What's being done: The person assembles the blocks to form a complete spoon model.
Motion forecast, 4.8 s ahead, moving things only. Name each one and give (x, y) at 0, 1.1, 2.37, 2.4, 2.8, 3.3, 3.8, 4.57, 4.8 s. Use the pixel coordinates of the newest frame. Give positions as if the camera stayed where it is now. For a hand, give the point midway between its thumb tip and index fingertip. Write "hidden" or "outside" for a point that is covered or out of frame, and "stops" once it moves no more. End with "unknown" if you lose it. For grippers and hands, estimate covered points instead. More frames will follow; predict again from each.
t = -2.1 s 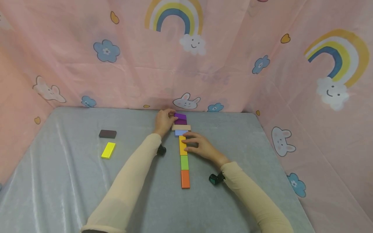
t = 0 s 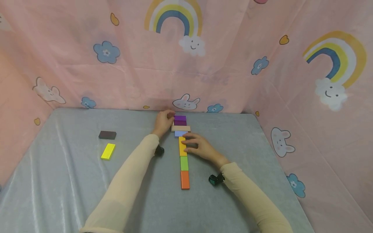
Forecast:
left hand: (180, 116) (169, 119) (111, 133) (112, 134) (114, 135) (114, 134) (113, 134) (114, 133) (119, 132)

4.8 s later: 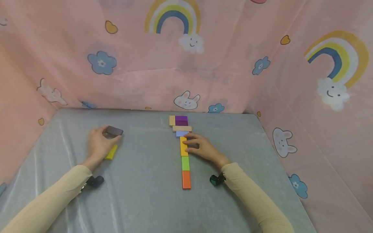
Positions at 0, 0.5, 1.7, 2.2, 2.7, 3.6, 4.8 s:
dark brown block: (114, 131) (127, 127) (166, 122) (179, 120) (187, 119) (191, 120) (191, 120)
left hand: (120, 131) (134, 128) (171, 123) (185, 120) (191, 119) (195, 119) (195, 119)

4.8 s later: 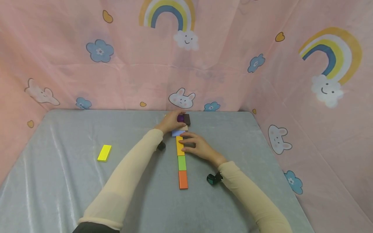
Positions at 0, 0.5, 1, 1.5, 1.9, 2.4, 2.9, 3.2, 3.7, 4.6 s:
left hand: (191, 118) (191, 119) (191, 119) (192, 117) (192, 118) (190, 117) (182, 115) (164, 116) (128, 118) (109, 149)

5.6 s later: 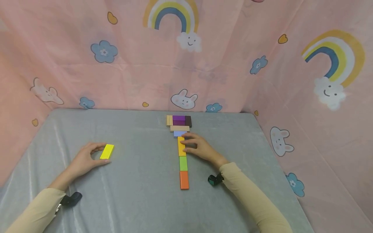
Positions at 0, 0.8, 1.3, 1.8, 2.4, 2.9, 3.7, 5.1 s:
bright yellow block: (107, 151) (110, 149) (111, 147) (120, 140) (145, 125) (168, 114) (177, 111) (179, 112)
left hand: (115, 152) (113, 152) (112, 150) (122, 142) (147, 127) (169, 114) (178, 112) (180, 112)

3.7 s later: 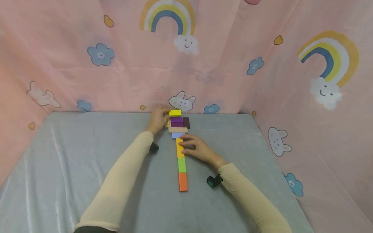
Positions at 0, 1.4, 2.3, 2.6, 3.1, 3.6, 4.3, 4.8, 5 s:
left hand: (176, 113) (178, 114) (178, 114) (177, 115) (177, 115) (177, 116) (173, 120) stops

